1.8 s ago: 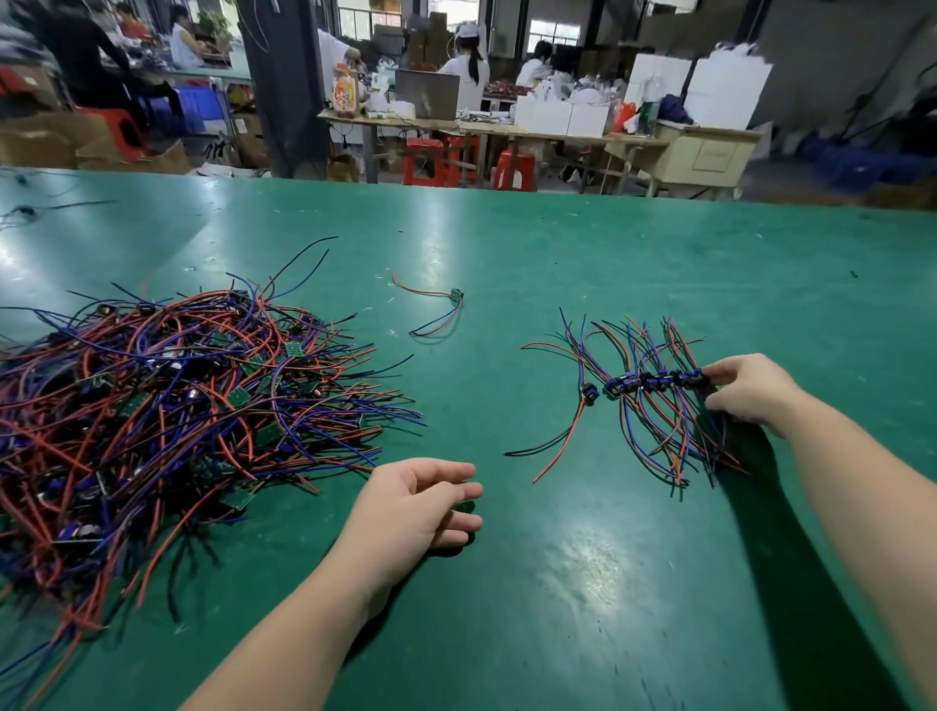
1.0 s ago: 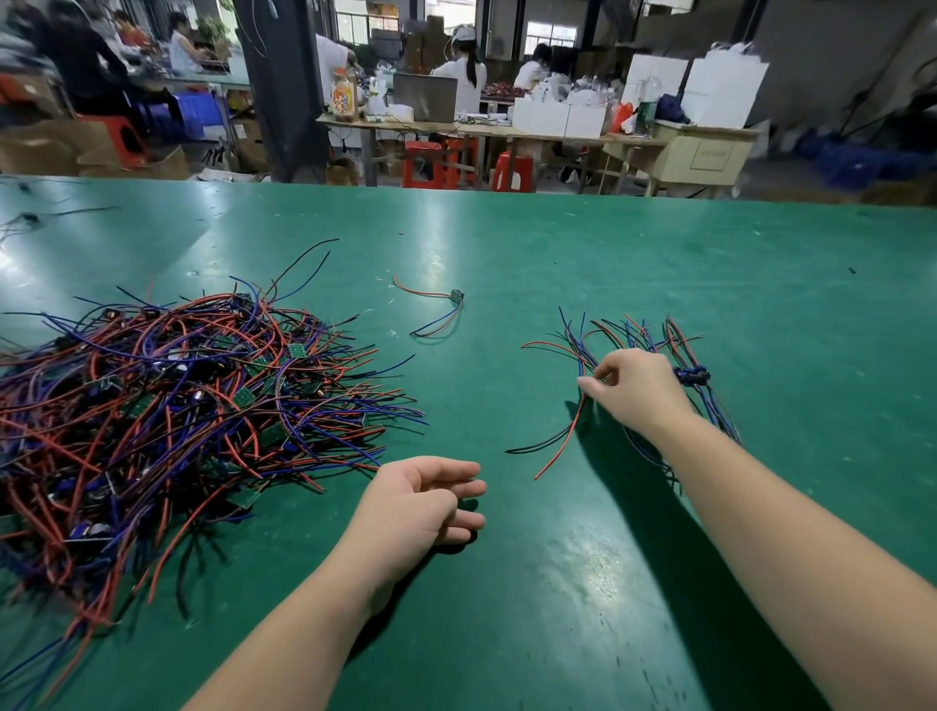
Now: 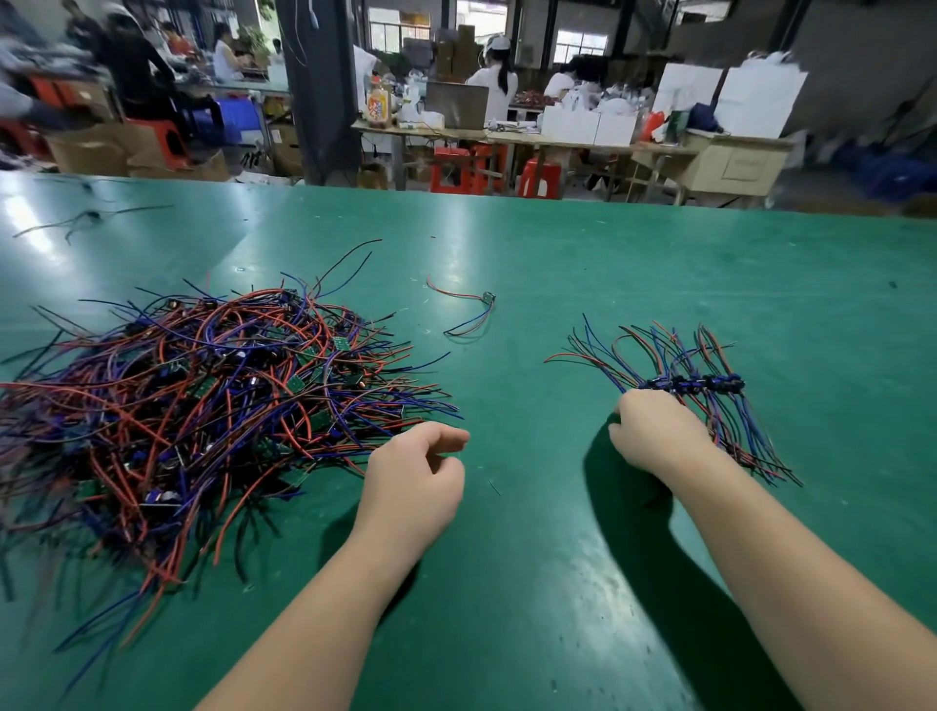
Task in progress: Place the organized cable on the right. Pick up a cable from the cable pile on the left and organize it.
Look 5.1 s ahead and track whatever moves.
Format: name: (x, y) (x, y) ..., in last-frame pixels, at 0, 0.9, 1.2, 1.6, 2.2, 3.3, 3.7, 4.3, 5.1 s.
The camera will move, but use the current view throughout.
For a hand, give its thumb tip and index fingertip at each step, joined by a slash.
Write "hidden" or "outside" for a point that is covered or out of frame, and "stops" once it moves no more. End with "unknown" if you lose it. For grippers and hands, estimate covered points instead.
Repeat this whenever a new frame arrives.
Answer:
red, blue and black wired module cable: hidden hidden hidden hidden (539, 472) (522, 461) (507, 470) (531, 518) (529, 516)
left hand: (448, 465)/(473, 440) (297, 369)/(294, 314) (280, 388)/(281, 369) (293, 391)/(288, 388) (534, 449)/(549, 449) (526, 452)/(514, 464) (526, 468)/(521, 475) (558, 526)/(538, 537) (556, 528)/(534, 539)
right hand: (634, 423)/(635, 430) (500, 452)/(500, 423) (511, 454)/(499, 439) (515, 458)/(501, 451) (466, 489)/(439, 496) (532, 413)/(533, 398) (525, 419)/(525, 415) (581, 388)/(579, 384) (599, 369)/(605, 374)

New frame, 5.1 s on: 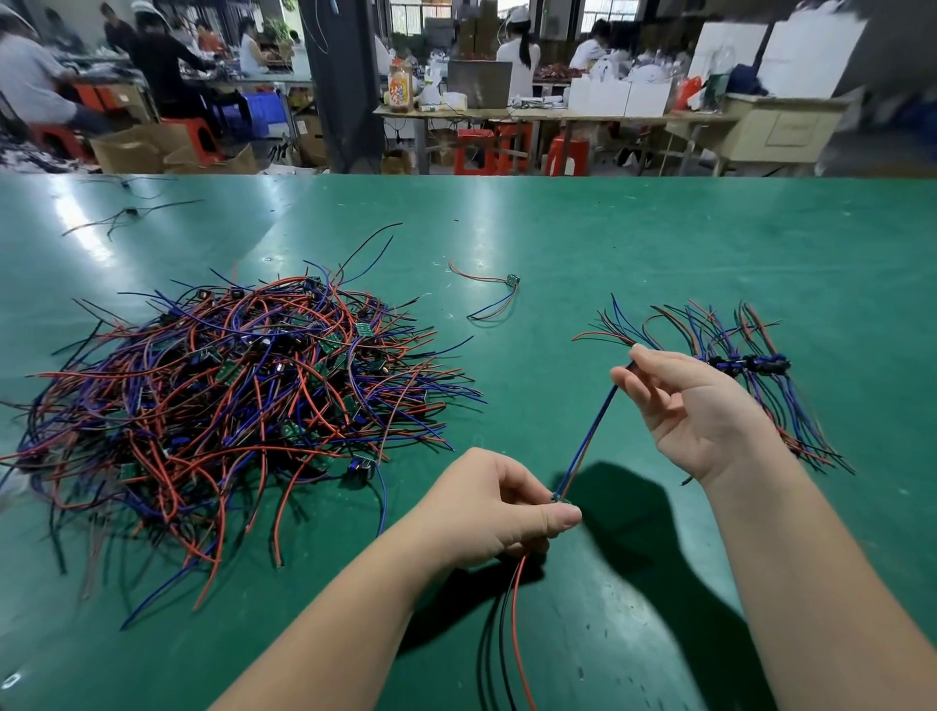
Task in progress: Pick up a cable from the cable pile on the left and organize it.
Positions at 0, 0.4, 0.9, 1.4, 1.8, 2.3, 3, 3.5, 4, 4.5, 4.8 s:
red, blue and black wired module cable: (555, 501) (554, 500) (555, 502) (554, 494) (488, 389) (565, 389) (541, 465) (555, 495) (559, 513) stops
left hand: (583, 514)/(560, 524) (580, 513)/(553, 519) (580, 516)/(555, 521) (573, 508)/(552, 509) (479, 374)/(494, 380) (543, 435)/(515, 420) (557, 480)/(547, 487) (571, 517)/(557, 521) (573, 536)/(561, 537) stops
right hand: (628, 350)/(634, 354) (625, 341)/(626, 355) (634, 328)/(623, 348) (623, 345)/(611, 356) (499, 467)/(503, 424) (572, 375)/(564, 374) (556, 425)/(553, 425) (612, 402)/(615, 398) (616, 388)/(620, 383) (594, 383)/(618, 381) (612, 381)/(610, 364)

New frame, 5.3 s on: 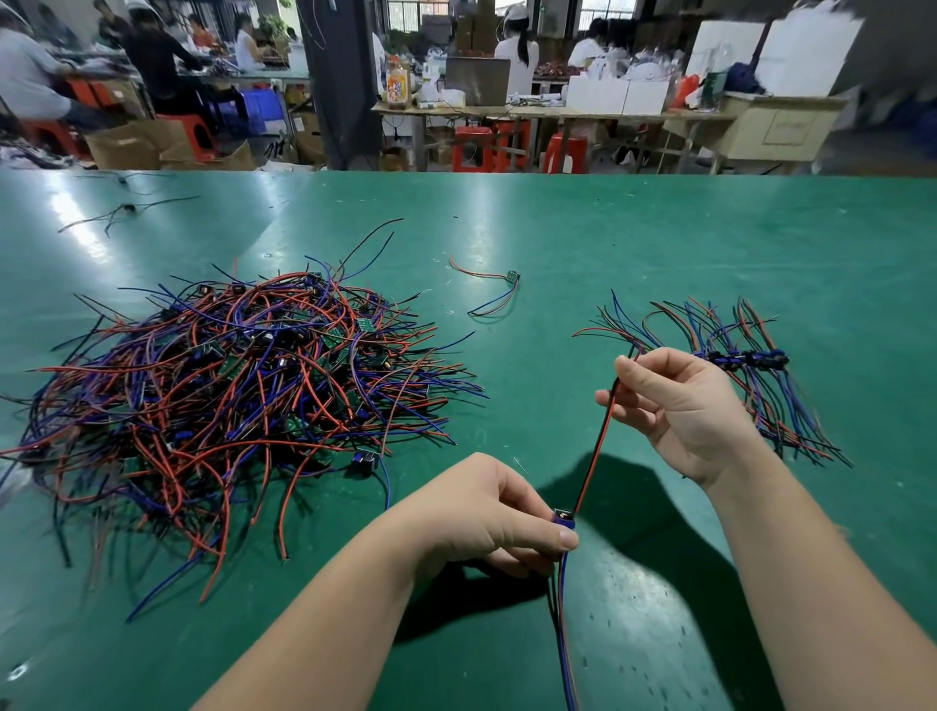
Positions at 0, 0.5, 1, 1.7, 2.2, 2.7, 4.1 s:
red, blue and black wired module cable: (564, 519) (549, 483) (540, 467) (534, 456) (540, 453) (560, 473) (666, 378)
left hand: (580, 544)/(567, 545) (565, 503)/(549, 503) (550, 490)/(540, 485) (547, 473)/(536, 473) (552, 463)/(549, 467) (570, 486)/(559, 487) (476, 422)/(485, 404)
right hand: (618, 367)/(638, 374) (639, 352)/(638, 352) (635, 342)/(661, 359) (662, 319)/(631, 339) (549, 402)/(534, 407) (633, 377)/(625, 379) (654, 378)/(663, 367)

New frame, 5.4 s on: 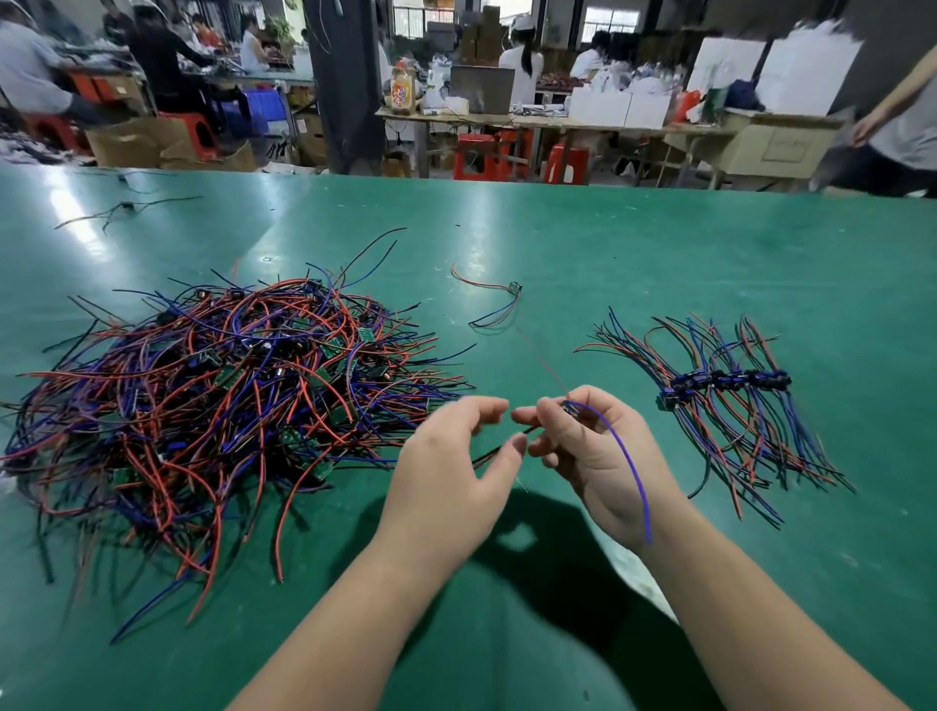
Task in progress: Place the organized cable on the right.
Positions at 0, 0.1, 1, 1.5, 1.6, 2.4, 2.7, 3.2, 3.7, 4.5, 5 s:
red, blue and black wired module cable: (567, 409) (558, 408) (557, 473) (555, 476) (547, 493) (543, 531) (542, 536) (529, 539) (530, 540) (528, 514) (546, 507)
left hand: (518, 436)/(512, 408) (526, 445)/(524, 436) (558, 463)/(559, 475) (555, 453)/(571, 467) (556, 455)/(564, 481) (566, 498)/(567, 524) (561, 505)/(556, 526) (547, 510)/(544, 539) (548, 514)/(542, 536) (547, 479)/(548, 501) (565, 472)/(562, 493)
right hand: (538, 410)/(546, 417) (535, 414)/(534, 419) (564, 423)/(548, 402) (570, 416)/(552, 400) (552, 435)/(537, 421) (623, 386)/(631, 385) (614, 394)/(645, 401) (611, 394)/(620, 400) (620, 385)/(614, 400) (537, 457)/(523, 462) (637, 377)/(632, 394)

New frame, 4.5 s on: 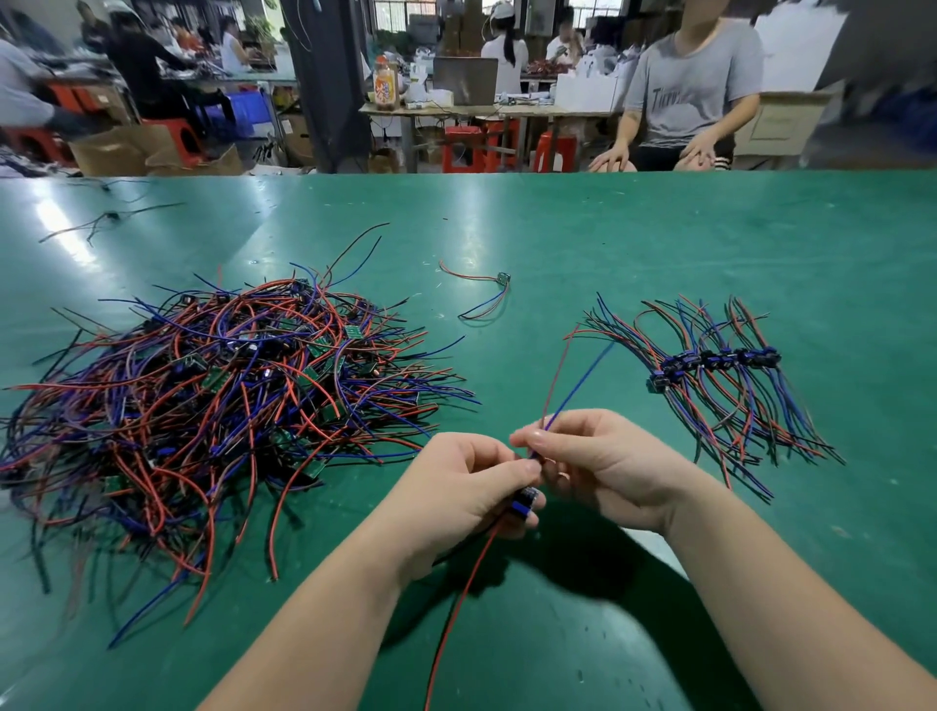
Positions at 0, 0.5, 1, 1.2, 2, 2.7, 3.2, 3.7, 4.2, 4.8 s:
red, blue and black wired module cable: (521, 500) (537, 493) (497, 398) (488, 394) (567, 403) (515, 465) (527, 509) (517, 521) (517, 530) (521, 534)
left hand: (538, 464)/(539, 486) (553, 456)/(551, 477) (482, 394)/(479, 396) (475, 396)/(486, 397) (542, 446)/(564, 437) (535, 434)/(537, 445) (547, 474)/(546, 481) (555, 472)/(551, 487) (559, 483)/(550, 499) (558, 482)/(548, 498)
right hand: (526, 442)/(512, 449) (625, 359)/(621, 377) (511, 424)/(503, 388) (496, 443)/(497, 389) (574, 376)/(572, 369) (541, 426)/(537, 409) (597, 369)/(618, 376) (600, 390)/(604, 390) (609, 390)/(628, 389) (591, 382)/(597, 373)

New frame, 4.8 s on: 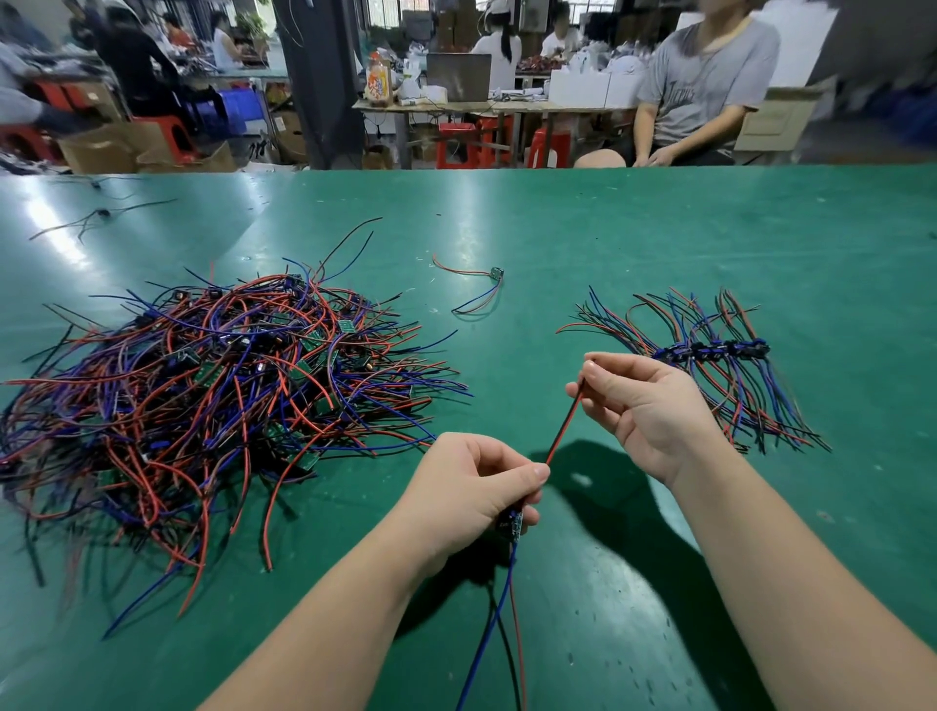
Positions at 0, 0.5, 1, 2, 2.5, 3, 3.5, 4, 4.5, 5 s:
red, blue and black wired module cable: (512, 522) (515, 536) (512, 528) (505, 493) (519, 525) (513, 533) (518, 526) (486, 462) (495, 442) (686, 343)
left hand: (548, 471)/(538, 486) (555, 485)/(543, 503) (551, 477)/(540, 490) (531, 438)/(527, 452) (550, 471)/(542, 483) (543, 478)/(533, 495) (551, 478)/(541, 491) (491, 425)/(490, 441) (457, 402)/(462, 410) (459, 417)/(474, 415)
right hand: (581, 372)/(587, 364) (591, 369)/(587, 357) (601, 372)/(596, 348) (533, 408)/(517, 406) (584, 357)/(582, 352) (588, 370)/(592, 376) (593, 360)/(593, 379) (460, 476)/(512, 465) (484, 446)/(484, 437) (669, 332)/(673, 332)

